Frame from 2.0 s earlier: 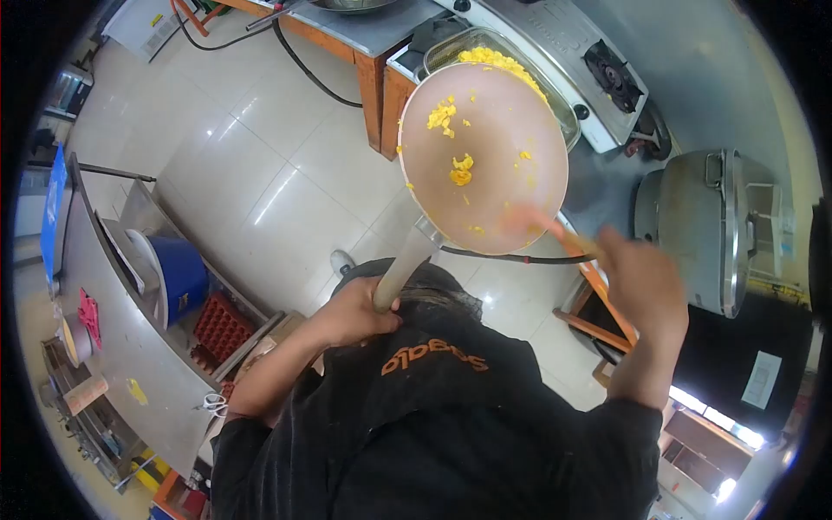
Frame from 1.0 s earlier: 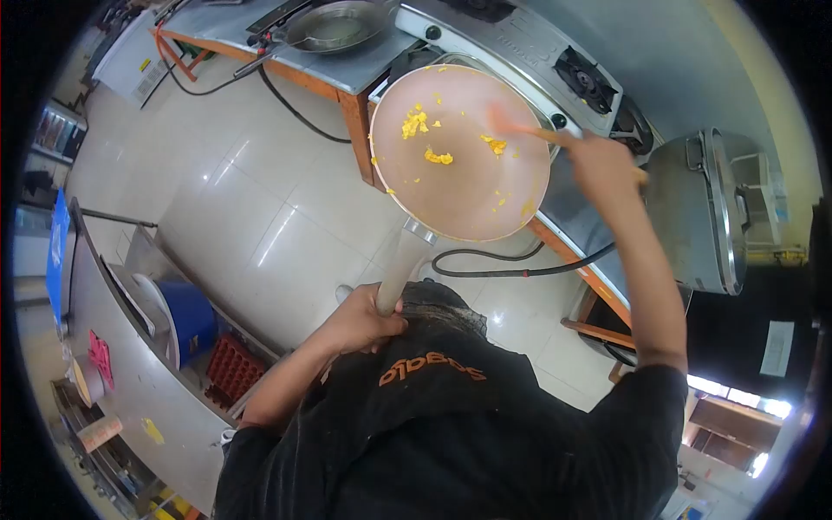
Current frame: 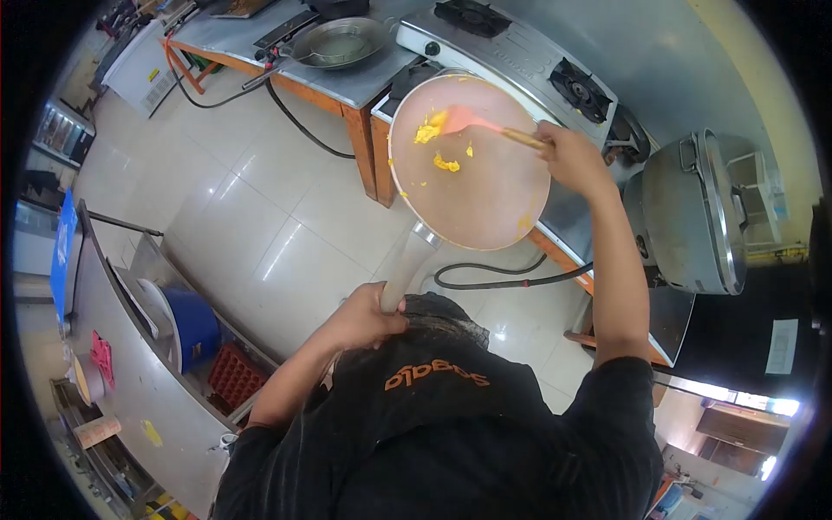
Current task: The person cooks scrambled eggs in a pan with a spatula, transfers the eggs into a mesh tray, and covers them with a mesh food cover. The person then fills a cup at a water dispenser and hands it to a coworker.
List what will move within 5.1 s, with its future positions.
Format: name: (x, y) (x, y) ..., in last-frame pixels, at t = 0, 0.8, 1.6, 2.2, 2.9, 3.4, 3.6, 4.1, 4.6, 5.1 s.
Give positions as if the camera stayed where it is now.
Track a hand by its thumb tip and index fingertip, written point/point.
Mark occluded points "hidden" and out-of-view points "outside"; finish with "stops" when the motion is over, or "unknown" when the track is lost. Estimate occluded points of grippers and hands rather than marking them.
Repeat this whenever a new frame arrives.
beige frying pan: (469, 162) (510, 134) (509, 67) (531, 87) (557, 64) (602, 82) (606, 72) stops
pink spatula with wooden handle: (501, 130) (510, 133) (536, 101) (524, 144) (563, 174) (578, 109) (597, 110) (602, 86) (602, 86) (611, 82)
left hand: (407, 324)/(397, 310) (459, 286)/(450, 283) (439, 201)/(431, 203) (429, 184)/(423, 186) (478, 176)/(473, 175) (554, 147)/(549, 145) (558, 117)/(555, 117) (567, 99)/(565, 98) (575, 90)/(575, 100) (559, 74)/(556, 78)
right hand: (542, 149)/(542, 144) (556, 174)/(557, 159) (575, 147)/(576, 137) (558, 183)/(563, 174) (588, 205)/(584, 204) (624, 116)/(625, 126) (632, 97)/(620, 114) (557, 147)/(563, 156) (607, 86)/(598, 107) (618, 84)/(614, 90)

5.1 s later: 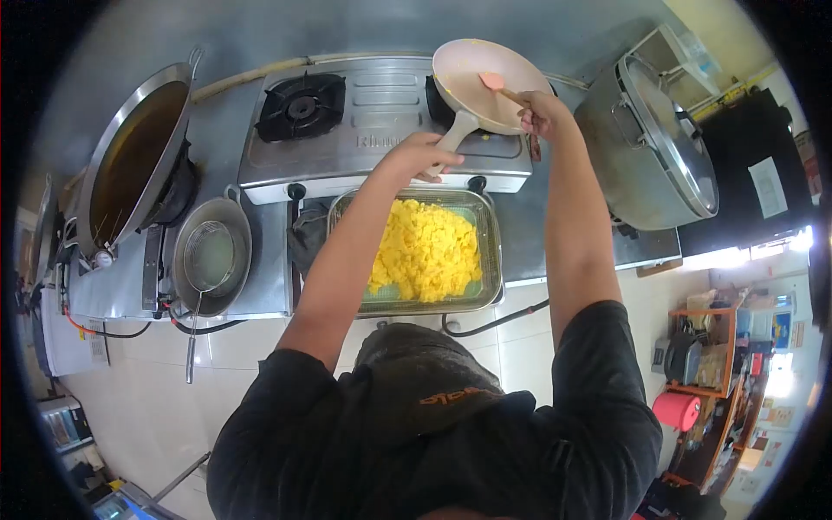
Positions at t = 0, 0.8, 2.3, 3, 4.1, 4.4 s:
pink spatula with wooden handle: (511, 95) (511, 238) (465, 287) (493, 246) (503, 101) (503, 101)
left hand: (464, 160)/(456, 153) (333, 304)/(328, 294) (352, 328)/(342, 325) (365, 323)/(367, 324) (382, 313)/(364, 314) (361, 310)/(354, 303)
right hand: (522, 95)/(520, 106) (568, 280)/(555, 253) (512, 314)/(500, 293) (551, 283)/(533, 256) (493, 180)/(482, 194) (492, 195)/(482, 219)

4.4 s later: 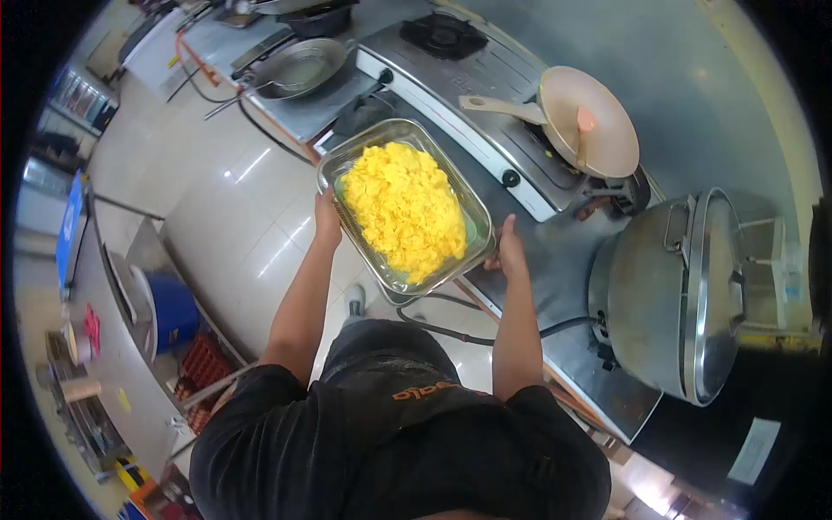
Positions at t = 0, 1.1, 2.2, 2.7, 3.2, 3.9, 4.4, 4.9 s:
metal tray of scrambled eggs: (404, 209) (382, 271) (486, 480) outside outside outside outside outside
left hand: (330, 188)/(333, 187) (349, 338)/(353, 331) (552, 483)/(540, 480) outside outside outside outside outside
right hand: (512, 216)/(489, 233) (421, 200)/(410, 203) (436, 515)/(433, 500) outside outside outside outside outside

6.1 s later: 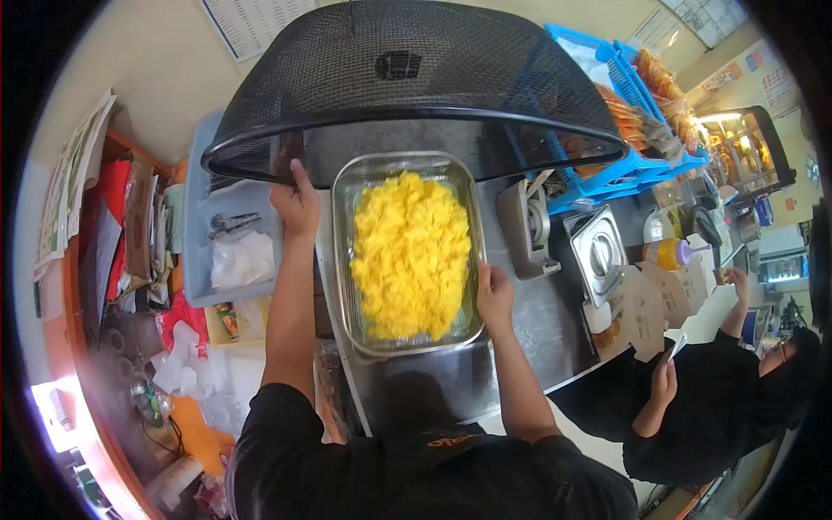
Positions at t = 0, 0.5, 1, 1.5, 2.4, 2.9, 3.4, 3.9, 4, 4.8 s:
metal tray of scrambled eggs: (408, 253) (407, 233) (421, 207) (424, 205) (424, 205) (424, 205) hidden hidden hidden hidden
black mesh food cover: (410, 88) (408, 75) (422, 17) (426, 11) (421, 19) (421, 19) hidden hidden hidden hidden
left hand: (294, 158)/(294, 141) (299, 150)/(289, 131) (303, 84)/(288, 93) (314, 41)/(295, 39) (396, 329)/(371, 306) (546, 449)/(549, 441) (631, 410)/(625, 405) (673, 401)/(668, 398) (673, 415)/(669, 412) (661, 489)/(660, 488)
right hand: (485, 263)/(482, 276) (484, 239)/(478, 250) (521, 286)/(529, 278) (510, 403)/(516, 396) (511, 481)/(518, 478) (534, 511)/(535, 509) (600, 491)/(595, 492) (633, 498)/(627, 498) (624, 496)/(619, 496) (619, 505)/(621, 501)

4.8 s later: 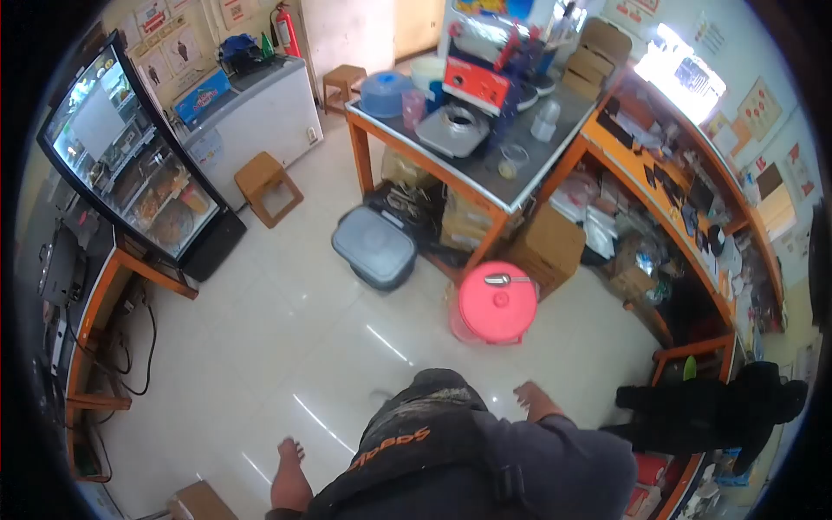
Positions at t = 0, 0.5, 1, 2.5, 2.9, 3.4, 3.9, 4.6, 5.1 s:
pink plastic cup: hidden hidden hidden (494, 48) (494, 48) (496, 45) (517, 39) stops
left hand: (289, 437)/(293, 437) (264, 281)/(266, 287) (224, 303)/(228, 306) (355, 63)/(355, 66) (449, 41)/(451, 38) (489, 41)/(499, 39) (511, 38)/(518, 33) stops
right hand: (515, 391)/(518, 398) (392, 282)/(399, 288) (311, 194)/(319, 200) (375, 103)/(378, 110) (383, 108)/(382, 112) (385, 96)/(384, 96) (421, 61)/(420, 63) (406, 67)/(405, 69) (418, 57)/(416, 59)

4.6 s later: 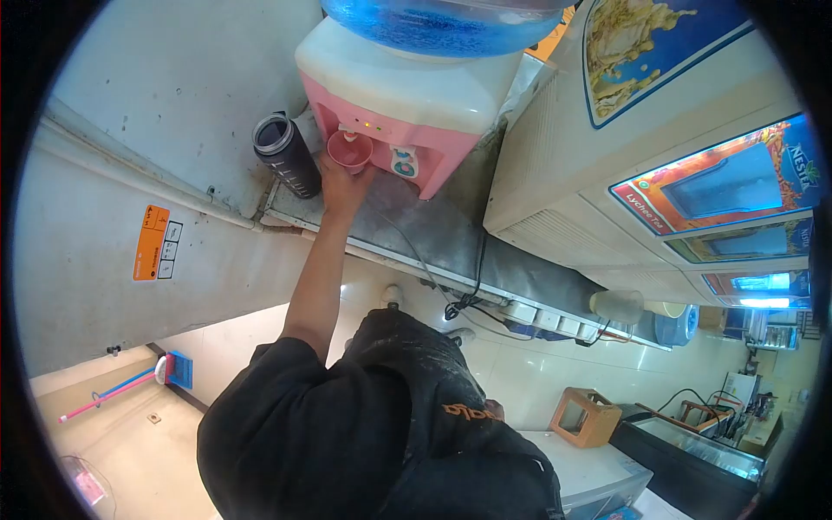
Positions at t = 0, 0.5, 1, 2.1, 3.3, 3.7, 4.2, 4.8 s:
pink plastic cup: (350, 149) (350, 149) (349, 151) (350, 151) (348, 151) (348, 150) (347, 150) (362, 175)
left hand: (371, 165)/(334, 143) (369, 164)/(332, 141) (376, 160)/(332, 143) (372, 158)/(331, 142) (375, 155)/(331, 142) (375, 157)/(335, 143) (374, 156)/(333, 142) (387, 187)/(350, 166)
right hand: (479, 402)/(477, 400) (493, 393)/(493, 393) stops

